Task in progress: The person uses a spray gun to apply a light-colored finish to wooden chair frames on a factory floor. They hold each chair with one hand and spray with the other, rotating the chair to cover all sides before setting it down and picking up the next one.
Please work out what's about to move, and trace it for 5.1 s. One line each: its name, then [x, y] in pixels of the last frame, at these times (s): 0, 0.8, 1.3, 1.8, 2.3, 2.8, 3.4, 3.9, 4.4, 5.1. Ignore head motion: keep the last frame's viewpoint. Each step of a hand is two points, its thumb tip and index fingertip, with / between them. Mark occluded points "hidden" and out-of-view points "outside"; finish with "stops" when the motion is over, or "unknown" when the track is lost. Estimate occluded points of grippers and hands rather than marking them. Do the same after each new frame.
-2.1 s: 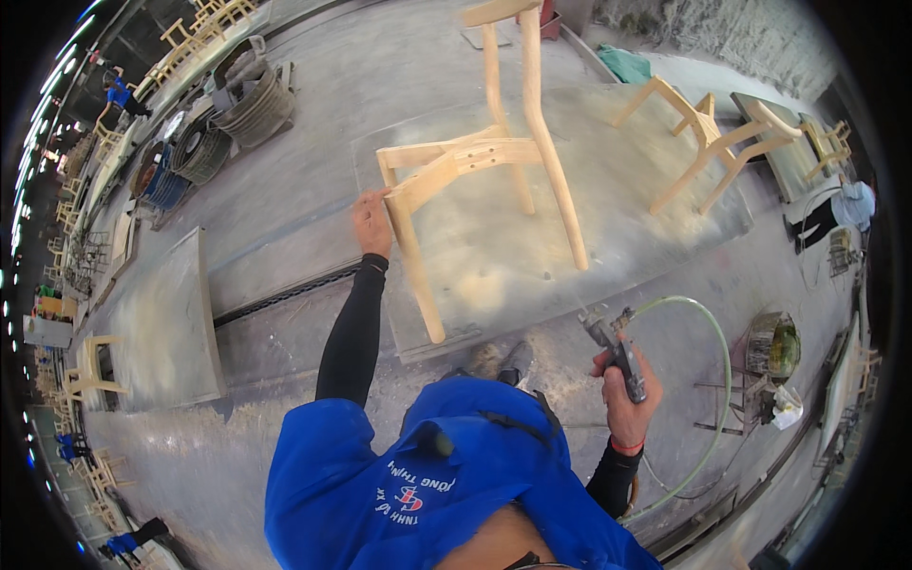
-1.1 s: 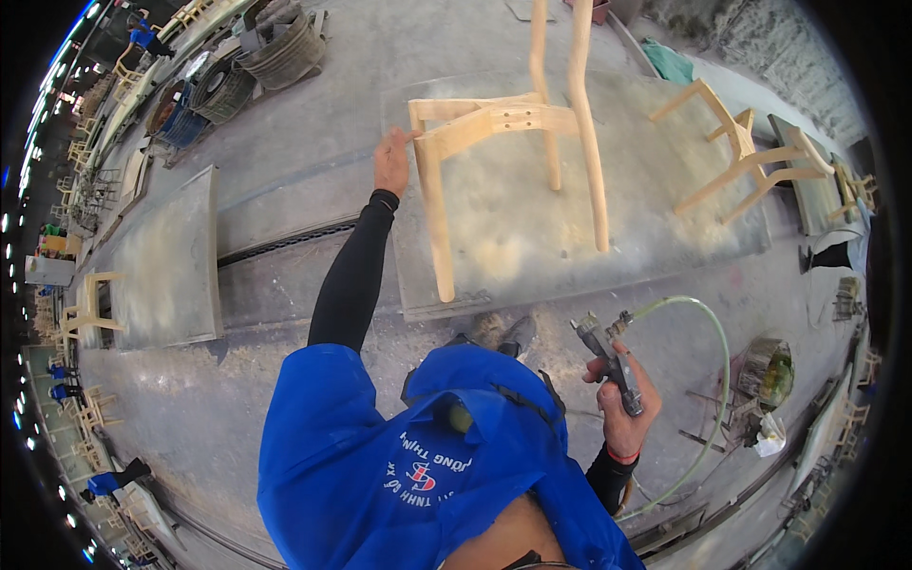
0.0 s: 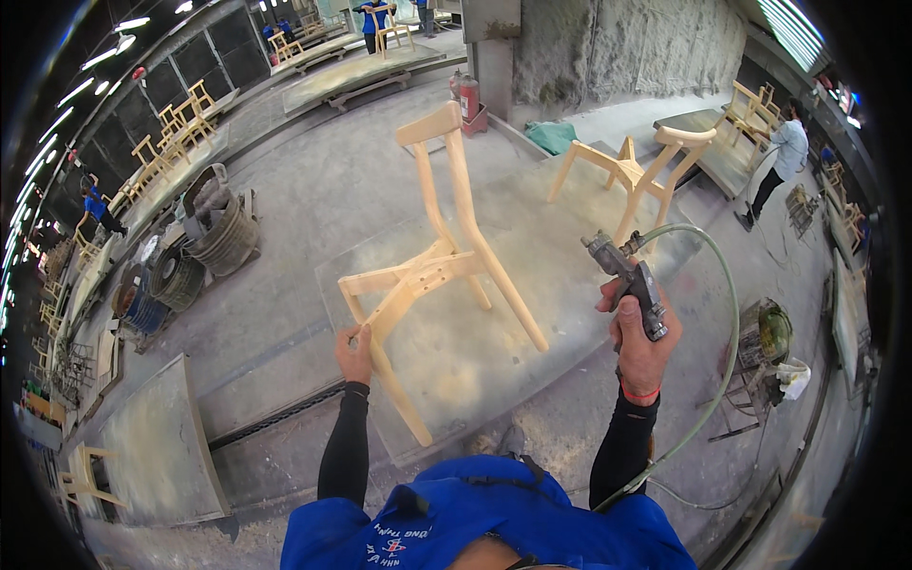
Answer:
wooden chair frame: [430, 271] [455, 312] [483, 315] [471, 250] [464, 273] [452, 293] [426, 262] stops
metal spray gun with hose: [628, 279] [614, 377] [624, 397] [639, 419] [633, 404] [613, 379] [630, 291] [475, 281] [530, 306] [642, 305]
left hand: [366, 329]/[361, 331] [418, 415]/[403, 393] [416, 408]/[410, 382] [480, 300]/[465, 267] [480, 326]/[472, 312] [439, 327]/[429, 331] [386, 223]/[376, 231] stops
right hand: [626, 296]/[626, 264] [604, 386]/[612, 368] [613, 403]/[624, 387] [631, 423]/[637, 410] [627, 408]/[629, 398] [616, 381]/[608, 372] [647, 328]/[638, 270] [474, 357]/[494, 245] [538, 366]/[549, 267] [656, 343]/[649, 282]

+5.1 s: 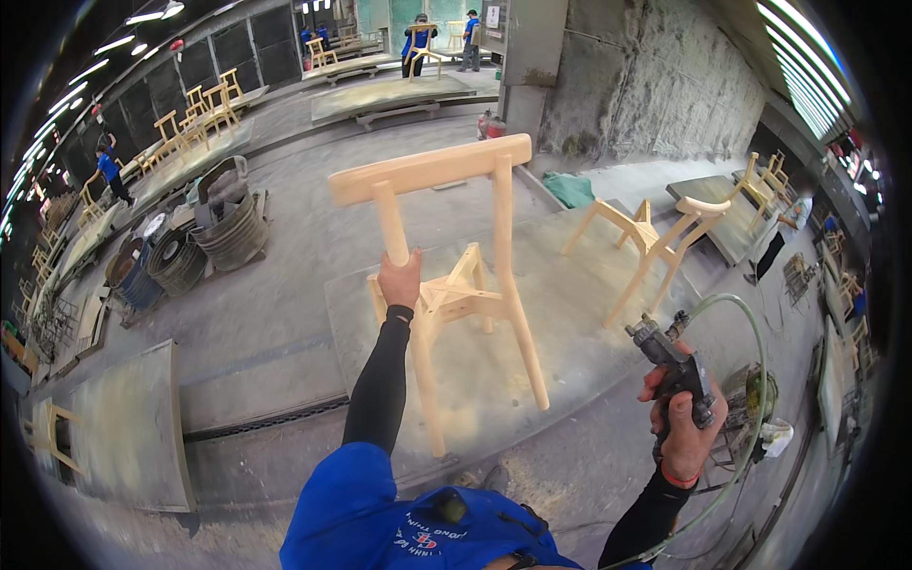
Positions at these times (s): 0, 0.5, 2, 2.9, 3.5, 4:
wooden chair frame: [452, 296] [450, 295] [459, 289] [473, 281] [480, 277] [485, 275]
metal spray gun with hose: [673, 365] [665, 371] [628, 430] [596, 436] [614, 464] [624, 469]
left hand: [417, 252]/[404, 257] [413, 250]/[401, 256] [405, 230]/[401, 238] [434, 226]/[426, 232] [441, 219]/[433, 229] [446, 217]/[439, 228]
right hand: [686, 396]/[675, 346] [686, 402]/[666, 351] [618, 450]/[633, 413] [582, 453]/[598, 424] [599, 474]/[618, 450] [611, 482]/[629, 458]

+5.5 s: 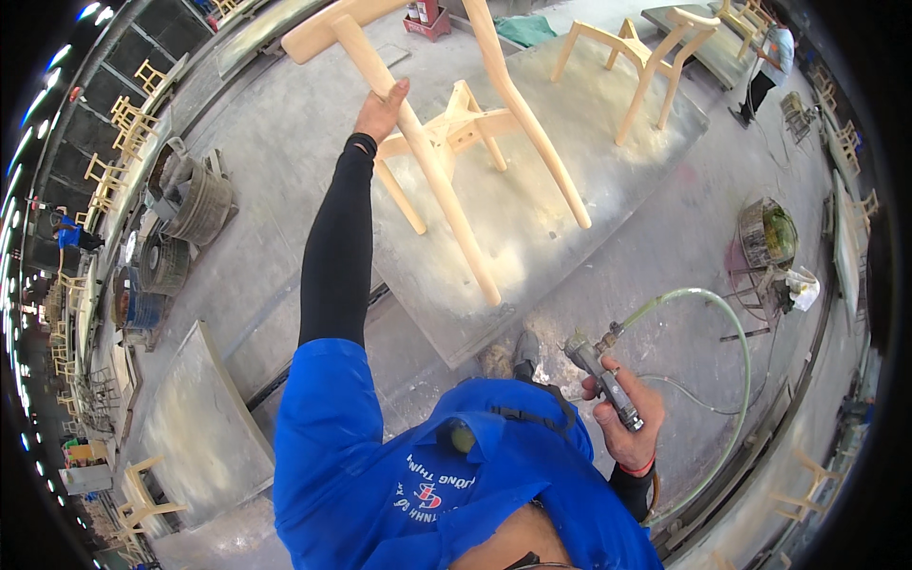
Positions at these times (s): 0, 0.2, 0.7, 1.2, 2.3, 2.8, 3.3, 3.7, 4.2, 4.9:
wooden chair frame: [453, 131] [458, 129] [474, 126] [538, 122] [562, 107] [563, 110] [574, 106] [608, 147] [582, 97] [575, 85]
metal spray gun with hose: [603, 378] [598, 373] [593, 363] [604, 338] [612, 342] [611, 336] [620, 333] [600, 341] [608, 334] [566, 346]
left hand: [407, 81]/[397, 91] [411, 80]/[399, 90] [418, 69]/[414, 70] [530, 26]/[517, 30] outside/[543, 8] [555, 5]/[540, 6] [558, 25]/[540, 18] [575, 179]/[567, 172] [587, 122]/[560, 110] [393, 424]/[391, 428]
right hand: [590, 410]/[607, 359] [583, 402]/[601, 356] [580, 385]/[595, 345] [589, 358]/[606, 324] [596, 364]/[609, 326] [595, 353]/[610, 318] [607, 346]/[620, 318] [591, 345]/[600, 327] [599, 342]/[610, 324] [558, 355]/[567, 346]

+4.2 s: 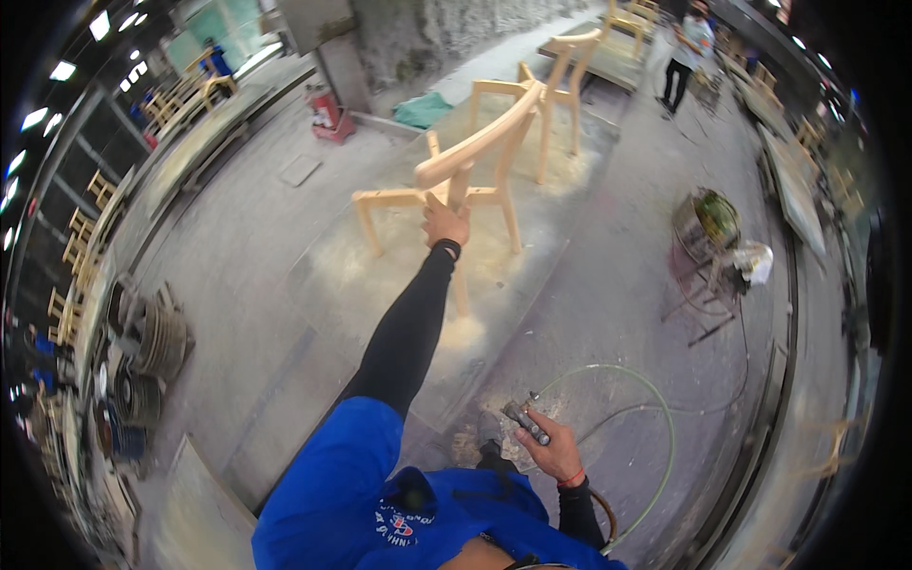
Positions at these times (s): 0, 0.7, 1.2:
left hand: [469, 213]/[442, 207] [378, 525]/[378, 528] [410, 421]/[423, 410]
right hand: [516, 433]/[528, 411] [503, 438]/[512, 426] [544, 453]/[553, 448]

